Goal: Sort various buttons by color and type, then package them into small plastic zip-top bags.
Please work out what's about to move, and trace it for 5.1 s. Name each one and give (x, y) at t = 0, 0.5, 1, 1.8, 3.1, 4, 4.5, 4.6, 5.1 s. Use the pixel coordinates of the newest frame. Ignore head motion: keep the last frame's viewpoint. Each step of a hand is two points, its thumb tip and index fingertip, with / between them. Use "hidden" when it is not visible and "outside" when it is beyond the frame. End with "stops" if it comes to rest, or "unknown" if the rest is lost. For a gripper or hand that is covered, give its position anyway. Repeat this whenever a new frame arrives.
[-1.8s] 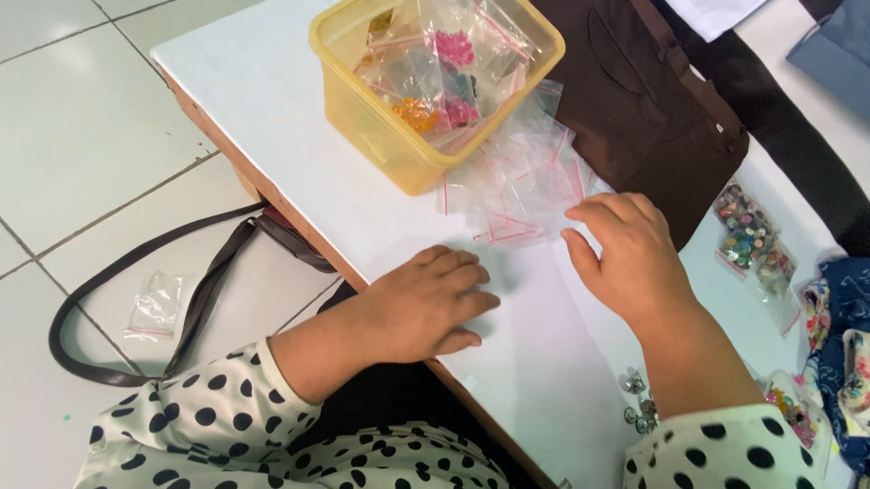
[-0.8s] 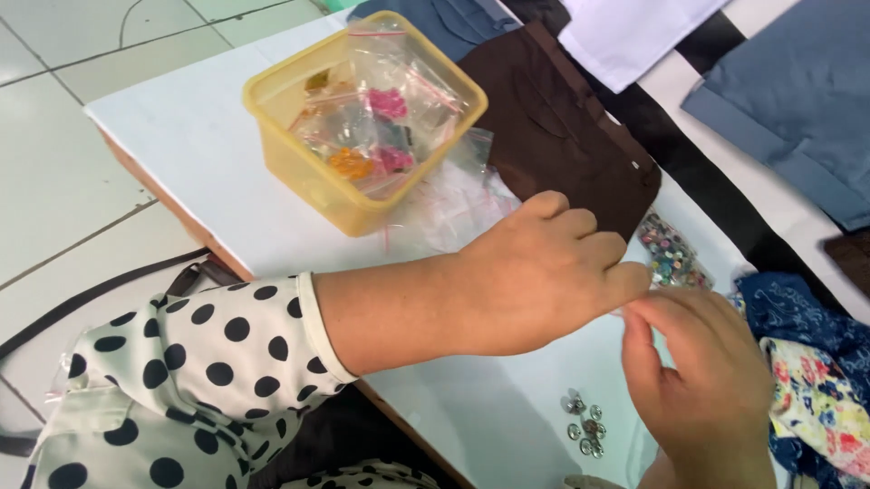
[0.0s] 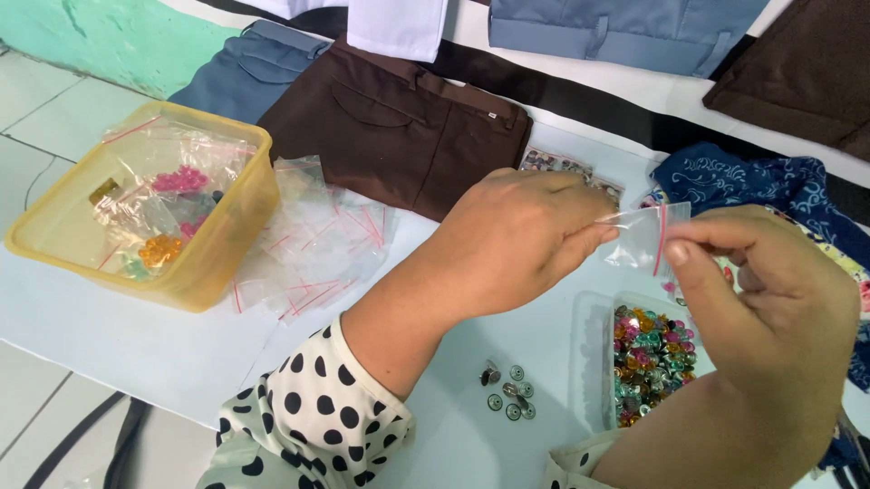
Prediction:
small clear zip-top bag: (647, 238) (650, 233) (636, 266) (499, 334) (495, 362) (492, 343) (487, 327) (488, 331) (492, 343)
left hand: (611, 230)/(589, 236) (634, 277)/(663, 167) (623, 287)/(655, 196) (503, 361)/(517, 305) (504, 400)/(529, 335) (501, 382)/(521, 314) (493, 362)/(512, 298) (494, 365)/(515, 302) (501, 383)/(526, 316)
right hand: (679, 243)/(676, 233) (661, 227)/(665, 234) (658, 222)/(688, 204) (507, 395)/(496, 373) (533, 375)/(531, 372) (532, 399)/(514, 392) (527, 383)/(507, 372) (532, 365)/(524, 367) (554, 373)/(552, 376)

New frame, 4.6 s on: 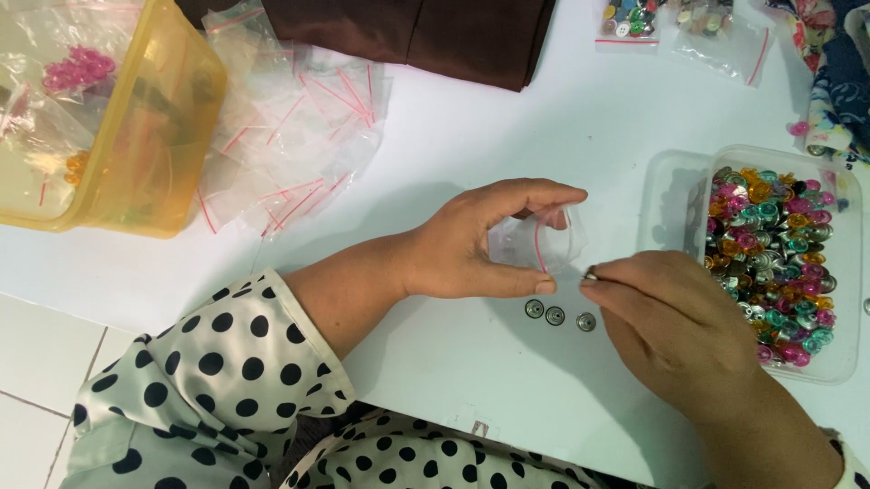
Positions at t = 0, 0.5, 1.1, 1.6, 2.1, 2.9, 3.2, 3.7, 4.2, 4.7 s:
small clear zip-top bag: (536, 242) (542, 258) (531, 240) (536, 259) (550, 302) (523, 229) (529, 237) (548, 271) (524, 199) (537, 223)
round silver metal button: (555, 315) (555, 315) (555, 315) (555, 315) (555, 315) (555, 315) (555, 315) (555, 315) (564, 302) (576, 285)
left hand: (546, 287)/(576, 197) (556, 311)/(592, 216) (546, 289)/(576, 201) (545, 310)/(581, 220) (553, 358)/(600, 271) (535, 275)/(565, 188) (539, 286)/(570, 198) (549, 321)/(591, 242) (546, 243)/(554, 155) (551, 271)/(575, 182)
right hand: (601, 285)/(588, 289) (634, 296)/(632, 303) (571, 337)/(548, 322) (580, 331)/(567, 330) (600, 334)/(604, 329) (556, 289)/(522, 279) (584, 274)/(565, 275) (606, 279)/(594, 291) (563, 327)/(517, 314) (594, 292)/(571, 296)

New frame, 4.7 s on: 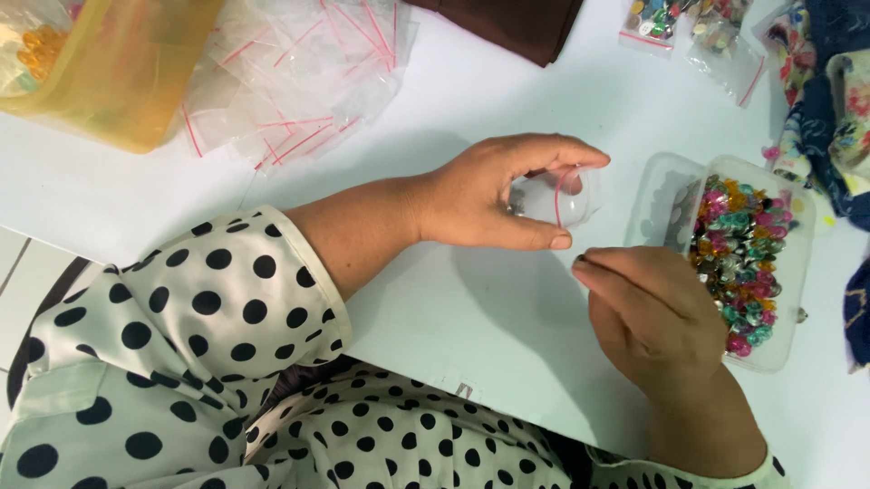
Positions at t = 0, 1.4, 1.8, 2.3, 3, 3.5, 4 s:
small clear zip-top bag: (555, 197) outside outside outside outside outside outside
left hand: (559, 244)/(599, 162) outside outside outside outside outside outside
right hand: (602, 266)/(582, 267) outside outside outside outside outside outside

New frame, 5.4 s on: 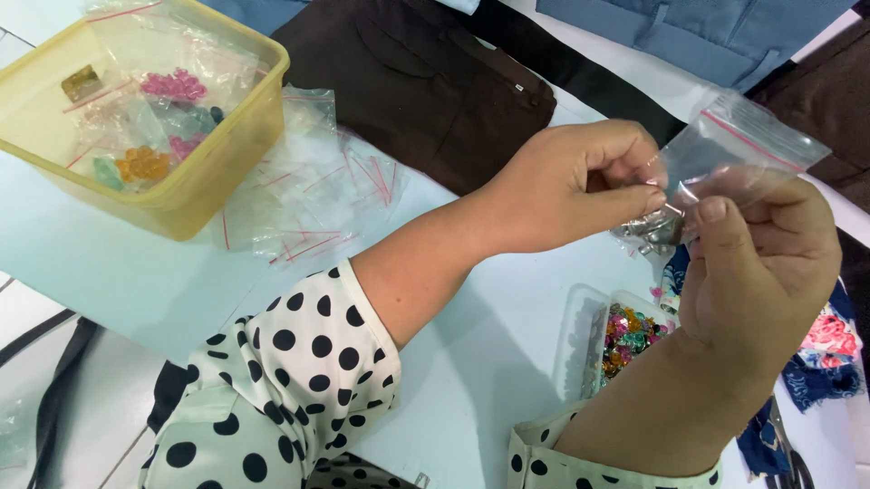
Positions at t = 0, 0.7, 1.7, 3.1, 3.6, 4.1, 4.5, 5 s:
small clear zip-top bag: (714, 170) (683, 210) (656, 217) hidden (183, 122) stops
left hand: (656, 196)/(647, 199) (644, 208)/(671, 181) (639, 191)/(653, 193) outside (450, 100)/(435, 109) (597, 294)/(626, 311) (619, 347)/(624, 336) (644, 342)/(647, 339)
right hand: (708, 198)/(730, 184) (674, 220)/(700, 209) (715, 217)/(721, 213) unknown

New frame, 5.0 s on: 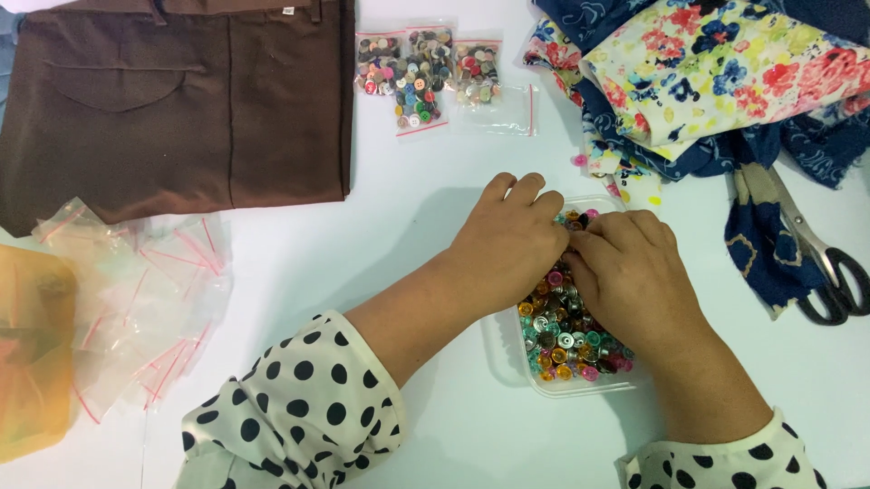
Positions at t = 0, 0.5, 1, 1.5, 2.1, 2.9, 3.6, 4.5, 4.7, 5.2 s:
translucent teal button: hidden hidden (403, 375) (431, 390) stops
translucent teal button: hidden hidden hidden hidden hidden (462, 324) hidden (454, 385) stops
left hand: (544, 243)/(545, 239) (539, 256)/(537, 246) (399, 380)/(399, 367) (523, 313)/(515, 331) (518, 290)/(516, 310) (453, 329)/(468, 321) (434, 354)/(434, 344) (497, 311)/(505, 334) (483, 302)/(497, 322) (349, 348)/(359, 370)
right hand: (575, 253)/(571, 239) (568, 257)/(570, 246) (439, 405)/(436, 400) (582, 330)/(577, 327) (563, 333)/(555, 326) (480, 389)/(465, 380) (487, 391)/(462, 373) (589, 337)/(588, 333) (574, 326)/(579, 318) (452, 419)/(433, 414)

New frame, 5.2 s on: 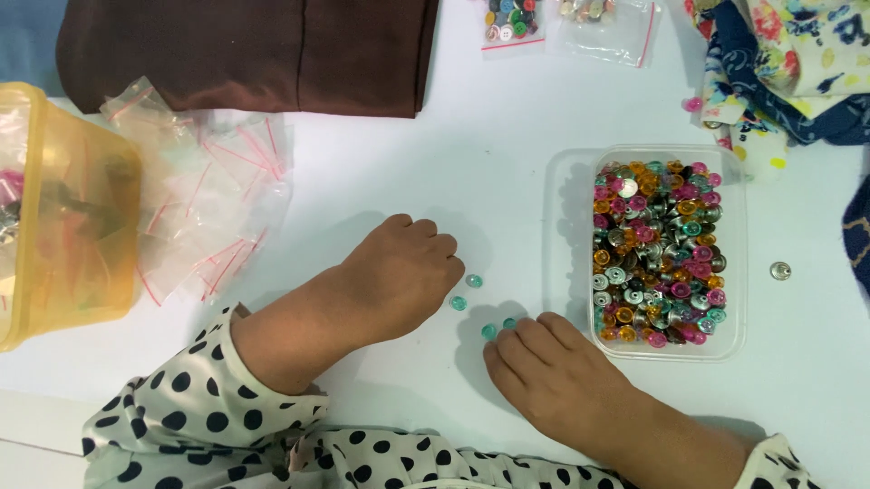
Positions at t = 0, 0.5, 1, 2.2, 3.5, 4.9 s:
translucent teal button: (510, 323) hidden hidden (493, 329) stops
left hand: (408, 271)/(418, 293) (618, 311)/(599, 314) (698, 305)/(690, 314) (445, 268)/(443, 264) (704, 135)/(676, 154) (455, 281)/(460, 272)
right hand: (509, 356)/(492, 348) (760, 305)/(758, 291) (728, 328)/(737, 314) (494, 330)/(497, 333) (703, 176)/(702, 166) (597, 252)/(586, 247)

